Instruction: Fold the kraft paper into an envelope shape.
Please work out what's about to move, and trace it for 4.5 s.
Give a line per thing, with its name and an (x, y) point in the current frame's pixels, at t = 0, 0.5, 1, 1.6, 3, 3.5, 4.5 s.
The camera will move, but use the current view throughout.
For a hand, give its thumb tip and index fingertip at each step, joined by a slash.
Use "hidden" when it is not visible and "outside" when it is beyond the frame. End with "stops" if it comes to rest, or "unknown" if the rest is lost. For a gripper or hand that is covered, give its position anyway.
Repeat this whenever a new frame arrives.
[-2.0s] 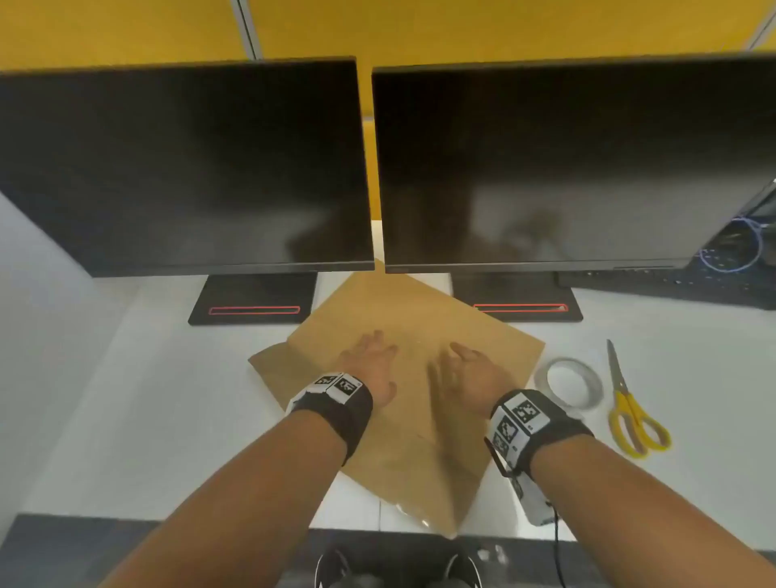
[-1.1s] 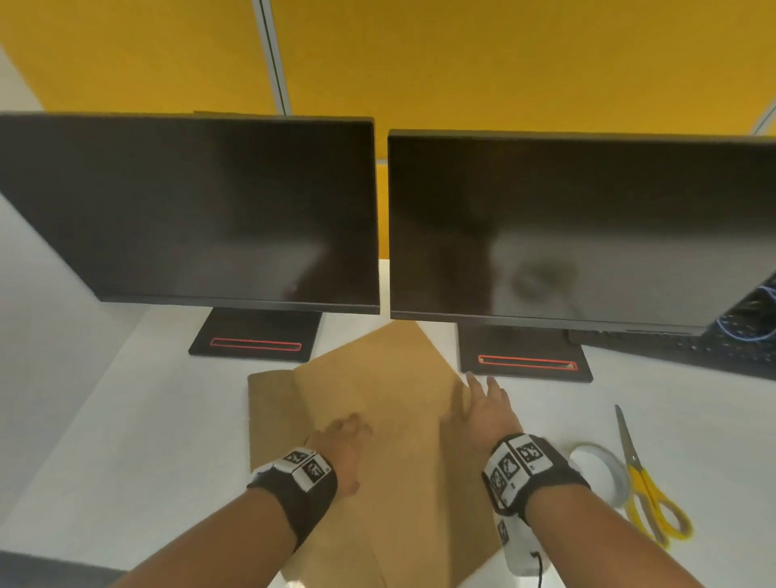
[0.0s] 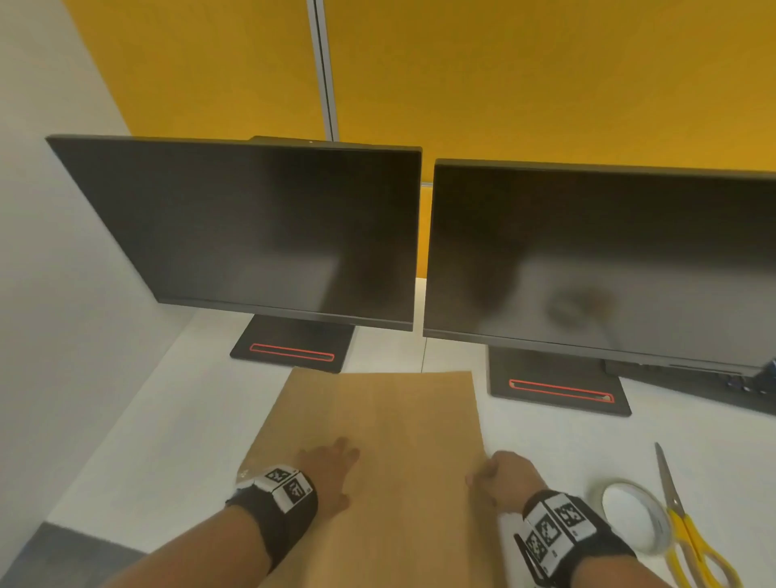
brown kraft paper envelope: (373, 497) (360, 508) (362, 508) (411, 515) (423, 498) (424, 495) (428, 533)
left hand: (349, 494)/(361, 445) (359, 543)/(373, 462) (381, 519)/(399, 461) (413, 513)/(440, 461) (383, 399)/(386, 347) (378, 388)/(381, 377) (428, 488)/(415, 454)
right hand: (468, 476)/(484, 480) (456, 449)/(467, 442) (454, 454)/(463, 427) (508, 499)/(525, 480) (490, 416)/(486, 357) (504, 406)/(497, 396) (536, 520)/(519, 493)

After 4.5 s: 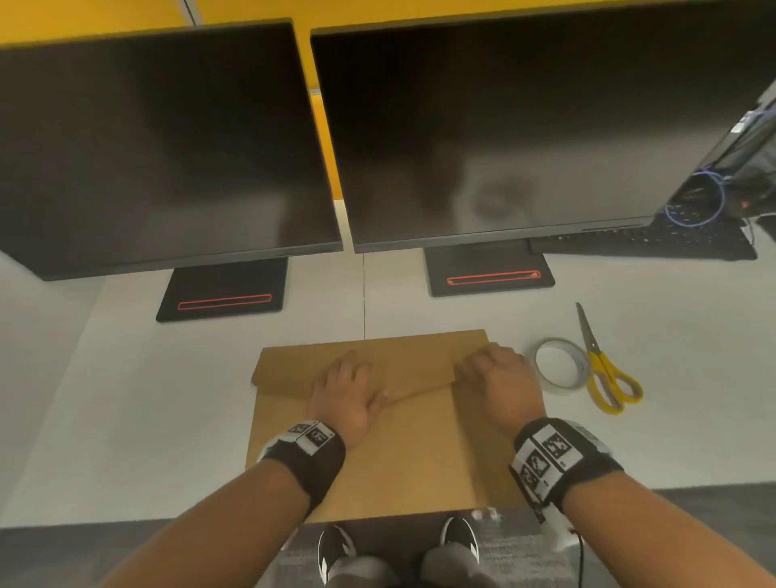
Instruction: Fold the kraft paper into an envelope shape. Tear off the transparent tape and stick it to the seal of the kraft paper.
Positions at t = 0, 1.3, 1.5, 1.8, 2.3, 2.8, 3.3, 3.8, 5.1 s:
roll of transparent tape: (559, 365) (399, 329) (389, 311) (400, 309) (405, 322) (410, 314) (405, 338) (396, 341) (393, 334)
left hand: (385, 389)/(370, 365) (384, 332)/(377, 317) (383, 336)/(375, 318) (387, 340)/(384, 318) (402, 338)/(406, 317) (395, 336)/(371, 278) (382, 325)/(387, 305) (372, 324)/(382, 297) (371, 323)/(377, 300)
right hand: (483, 389)/(466, 371) (423, 346)/(415, 337) (435, 311)/(428, 310) (435, 292)/(429, 279) (432, 315)/(428, 293) (428, 330)/(435, 340) (432, 350)/(430, 359) (419, 354)/(414, 363) (414, 348)/(410, 358)

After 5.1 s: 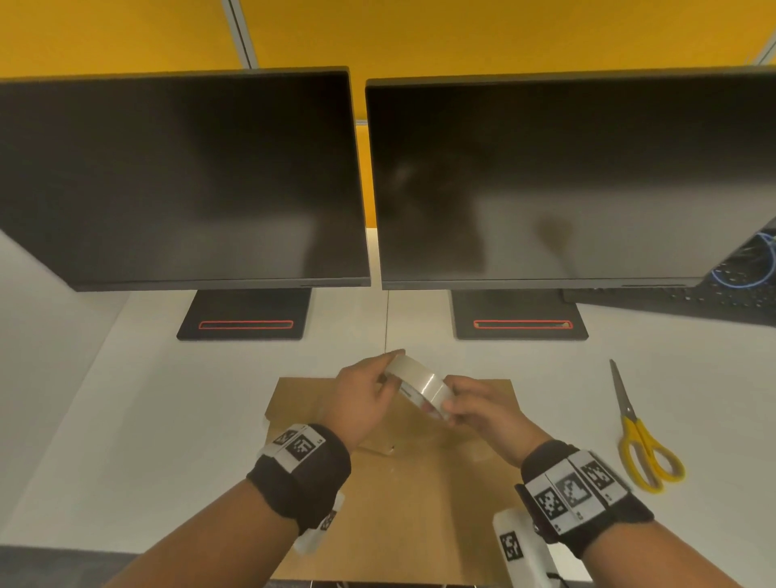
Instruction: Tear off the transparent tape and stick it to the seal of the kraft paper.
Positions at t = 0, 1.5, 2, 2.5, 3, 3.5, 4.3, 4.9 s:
roll of transparent tape: (420, 386) (409, 384) (415, 376) (430, 371) (423, 376) (425, 395) (423, 387) (422, 387)
left hand: (396, 369)/(404, 344) (385, 369)/(399, 352) (411, 397)/(407, 362) (434, 403)/(438, 406) (410, 385)/(417, 328) (403, 371)/(419, 341) stops
right hand: (442, 406)/(434, 412) (426, 388)/(415, 395) (448, 379)/(428, 377) (441, 359)/(420, 373) (439, 378)/(419, 386) (436, 381)/(439, 417) (434, 379)/(431, 406) (433, 378)/(426, 405)

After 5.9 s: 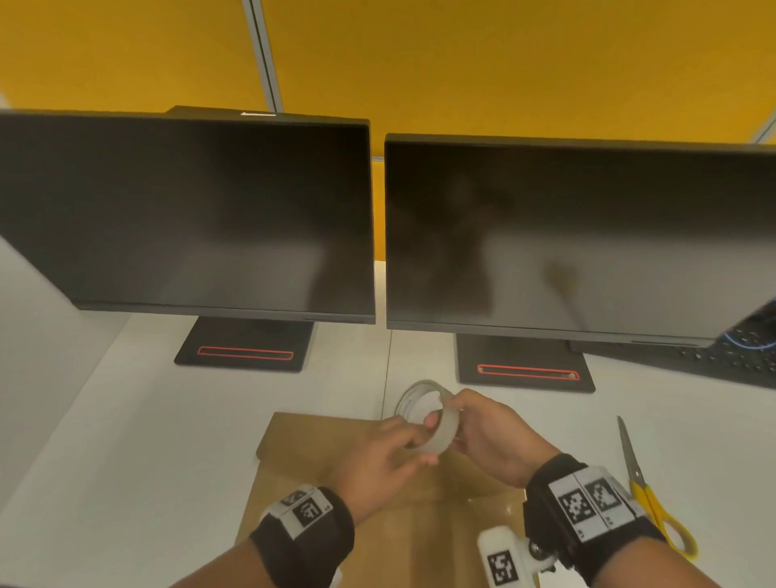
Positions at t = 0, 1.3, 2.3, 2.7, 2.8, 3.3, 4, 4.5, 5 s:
roll of transparent tape: (427, 417) (429, 415) (413, 440) (416, 439) (416, 436) (411, 427) (409, 427) (410, 436) (391, 425)
left hand: (437, 456)/(430, 455) (448, 464)/(430, 460) (420, 391)/(407, 421) (418, 385)/(406, 415) (418, 382)/(409, 412) (417, 375)/(411, 402) (416, 371)/(413, 404) (414, 376)/(413, 410) (388, 363)/(402, 373)
right hand: (447, 401)/(426, 405) (440, 419)/(425, 404) (422, 452)/(401, 449) (418, 432)/(398, 438) (419, 428)/(397, 434) (419, 433)/(398, 430) (428, 449)/(393, 432) (423, 428)/(396, 439) (417, 433)/(408, 394)

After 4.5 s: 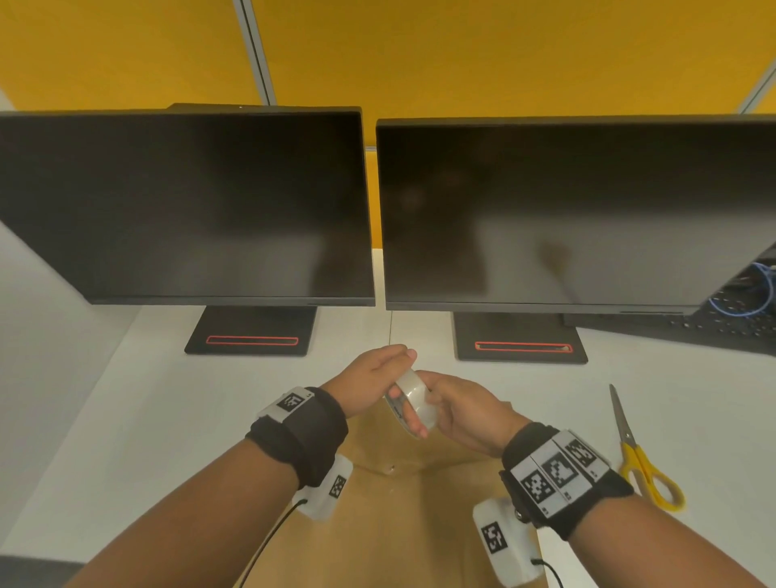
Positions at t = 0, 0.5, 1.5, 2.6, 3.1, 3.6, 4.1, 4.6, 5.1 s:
roll of transparent tape: (411, 401) (394, 394) (395, 394) (390, 396) (396, 398) (387, 401) (402, 385) (407, 390) (419, 371)
left hand: (413, 349)/(413, 379) (388, 339)/(402, 347) (389, 339)/(390, 377) (387, 346)/(390, 373) (395, 349)/(397, 381) (390, 348)/(388, 380) (391, 336)/(397, 360) (398, 341)/(399, 369) (360, 444)/(369, 401)
right hand: (423, 394)/(398, 402) (417, 399)/(408, 363) (419, 379)/(410, 362) (414, 371)/(406, 366) (417, 365)/(408, 368) (409, 383)/(407, 388) (417, 367)/(394, 396) (426, 376)/(412, 404) (439, 362)/(421, 384)

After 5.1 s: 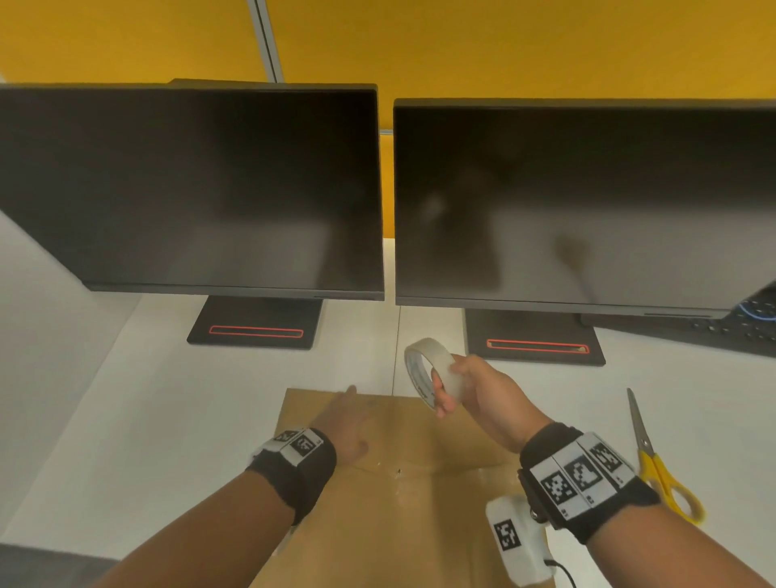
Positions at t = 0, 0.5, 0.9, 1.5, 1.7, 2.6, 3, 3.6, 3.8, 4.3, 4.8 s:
roll of transparent tape: (432, 373) (426, 378) (426, 372) (410, 368) (410, 371) (414, 367) (413, 369) (403, 374) (394, 368) (401, 383) (410, 394)
left hand: (366, 443)/(376, 398) (369, 443)/(375, 394) (437, 407)/(425, 365) (430, 395)/(429, 387) (430, 398)/(428, 395) (432, 386)/(432, 387) (427, 370)/(424, 386) (416, 376)/(405, 385) (420, 368)/(407, 379) (412, 373)/(402, 389) (409, 381)/(393, 403)
right hand: (454, 365)/(434, 388) (444, 372)/(423, 383) (438, 355)/(408, 360) (426, 359)/(424, 357) (427, 359)/(426, 360) (436, 355)/(431, 359) (445, 363)/(438, 368) (465, 353)/(458, 360) (465, 355)/(459, 362) (491, 360)/(484, 368) (517, 373)/(514, 379)

